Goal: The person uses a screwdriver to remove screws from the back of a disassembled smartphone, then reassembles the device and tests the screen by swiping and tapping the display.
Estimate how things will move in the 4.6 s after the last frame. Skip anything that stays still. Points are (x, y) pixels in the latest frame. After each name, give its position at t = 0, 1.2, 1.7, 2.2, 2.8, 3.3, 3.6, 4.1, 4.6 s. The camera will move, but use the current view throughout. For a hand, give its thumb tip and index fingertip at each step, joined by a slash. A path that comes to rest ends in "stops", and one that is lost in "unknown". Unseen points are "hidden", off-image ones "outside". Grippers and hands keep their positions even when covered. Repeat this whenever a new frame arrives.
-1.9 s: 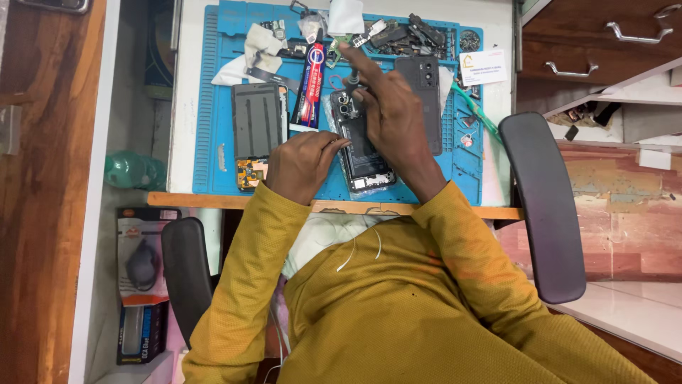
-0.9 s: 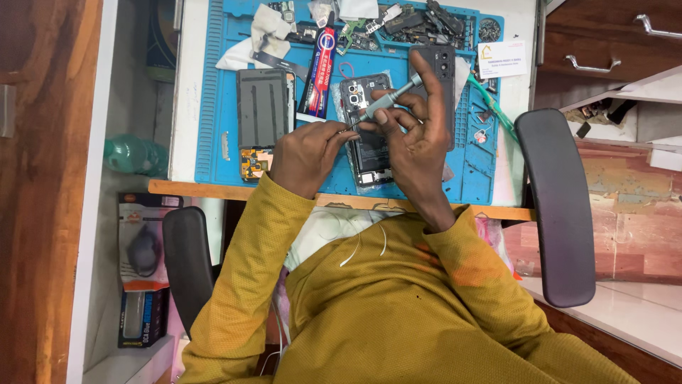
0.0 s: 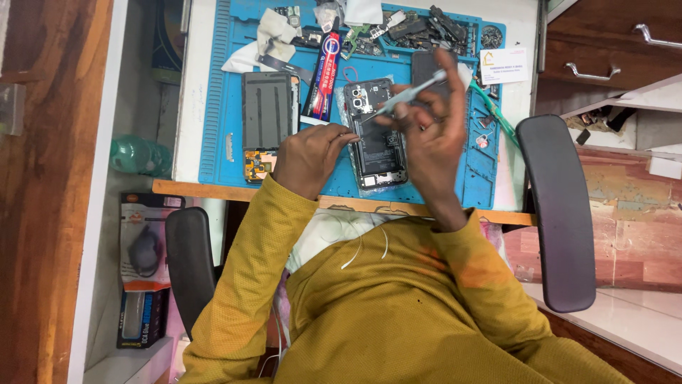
grey precision screwdriver: (405, 97) (412, 52) (423, 61) (423, 62) (424, 62) (416, 55) (394, 56) stops
left hand: (356, 138)/(344, 133) (359, 144)/(348, 140) (358, 144)/(349, 140) (359, 143)/(349, 140) (359, 144)/(348, 141) (359, 144)/(350, 140) (360, 151)/(350, 145) stops
right hand: (399, 104)/(445, 54) (400, 65)/(435, 10) (415, 69)/(458, 29) (418, 71)/(460, 28) (418, 72)/(462, 26) (412, 70)/(448, 12) (386, 72)/(391, 25) (389, 69)/(404, 18) (381, 69)/(399, 17)

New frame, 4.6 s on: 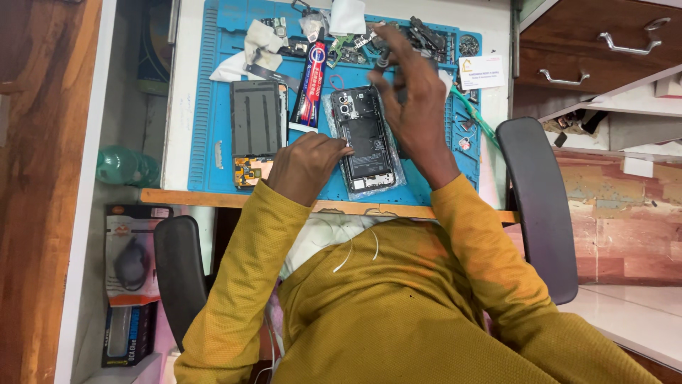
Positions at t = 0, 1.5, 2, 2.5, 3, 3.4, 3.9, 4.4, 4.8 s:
grey precision screwdriver: (382, 62) (398, 67) (373, 114) (374, 114) (373, 115) (375, 115) (418, 79) (409, 72) (406, 72)
right hand: (367, 77)/(383, 27) (383, 79)/(424, 25) (366, 124)/(401, 71) (366, 123)/(403, 71) (366, 123)/(401, 72) (369, 122)/(405, 71) (405, 85)/(454, 42) (407, 78)/(441, 35) (403, 80)/(435, 35)

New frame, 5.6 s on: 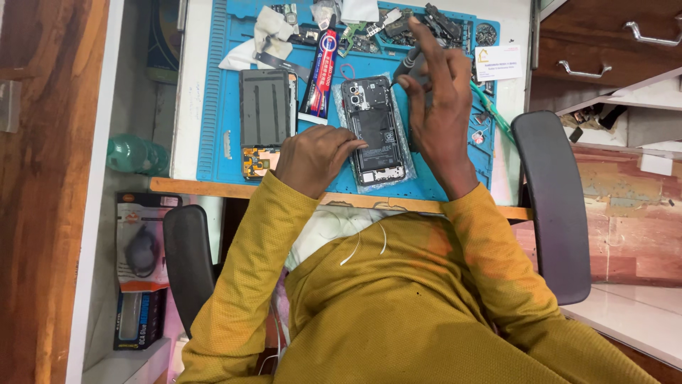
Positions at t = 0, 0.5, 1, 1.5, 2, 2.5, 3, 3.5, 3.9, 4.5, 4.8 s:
grey precision screwdriver: (405, 65) (404, 64) (404, 60) (406, 63) (408, 109) (390, 114) (415, 90) (412, 58) (411, 59) (408, 60) (406, 61)
right hand: (403, 76)/(419, 27) (397, 75)/(410, 23) (411, 73)/(408, 28) (397, 79)/(411, 25) (400, 116)/(445, 60) (383, 129)/(422, 69) (405, 101)/(455, 45) (406, 70)/(448, 21) (405, 72)/(441, 13) (403, 74)/(441, 20) (399, 72)/(433, 18)

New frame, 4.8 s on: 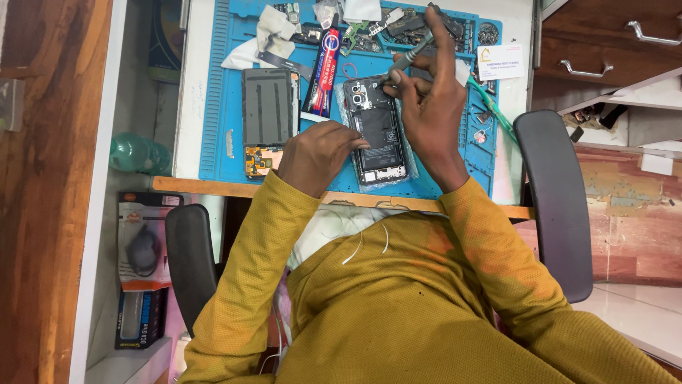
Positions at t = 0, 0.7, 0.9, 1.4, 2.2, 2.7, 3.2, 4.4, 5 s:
grey precision screwdriver: (406, 60) (389, 64) (388, 62) (388, 62) (394, 108) (391, 110) (402, 81) (378, 57) (349, 63)
right hand: (399, 71)/(434, 17) (394, 77)/(392, 21) (389, 76)/(387, 29) (382, 77)/(388, 22) (387, 118)/(429, 63) (382, 120)/(423, 65) (397, 91)/(439, 40) (373, 69)/(403, 10) (357, 75)/(341, 29)

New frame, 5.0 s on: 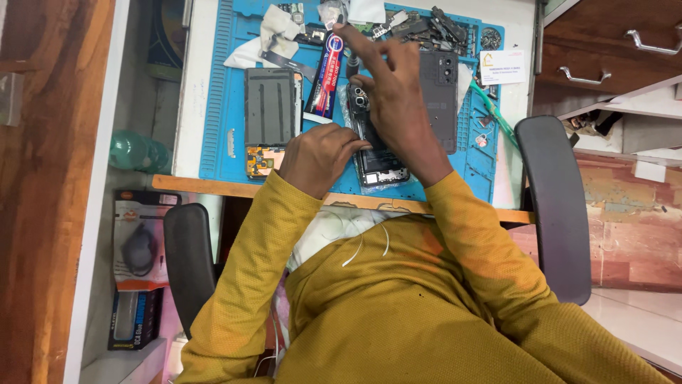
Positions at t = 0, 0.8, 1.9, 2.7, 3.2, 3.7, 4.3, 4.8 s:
grey precision screwdriver: (352, 64) (355, 62) (369, 94) (377, 78) (376, 61) (392, 61) (386, 63) (387, 63)
left hand: (365, 148)/(352, 143) (364, 142)/(348, 142) (358, 131)/(337, 131) (360, 137)/(335, 100) (362, 143)/(348, 120) (362, 144)/(348, 123) stops
right hand: (358, 77)/(345, 30) (352, 76)/(346, 26) (366, 106)/(394, 42) (380, 83)/(408, 29) (378, 75)/(388, 20) (382, 64)/(417, 22) (376, 68)/(407, 26) (377, 68)/(408, 26)

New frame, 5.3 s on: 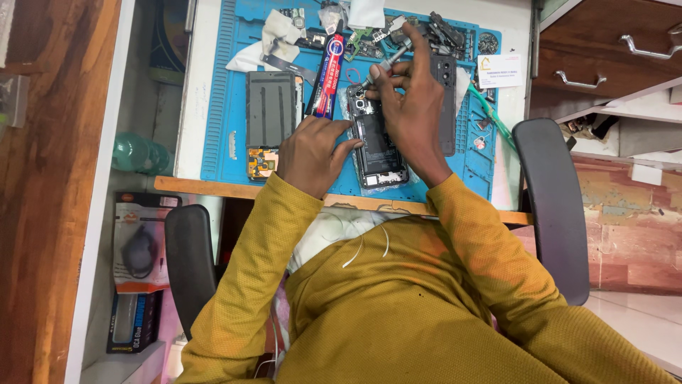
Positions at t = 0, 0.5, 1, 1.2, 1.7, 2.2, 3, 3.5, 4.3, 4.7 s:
grey precision screwdriver: (386, 65) (379, 67) (359, 74) (360, 72) (359, 71) (460, 98) (463, 111) (381, 61) (390, 56) (388, 57)
right hand: (375, 71)/(406, 26) (369, 77)/(396, 23) (368, 77)/(351, 35) (365, 82)/(353, 37) (360, 83)/(352, 39) (464, 97)/(501, 61) (469, 108)/(492, 69) (386, 53)/(406, 25) (385, 47)/(410, 19) (382, 49)/(408, 20)

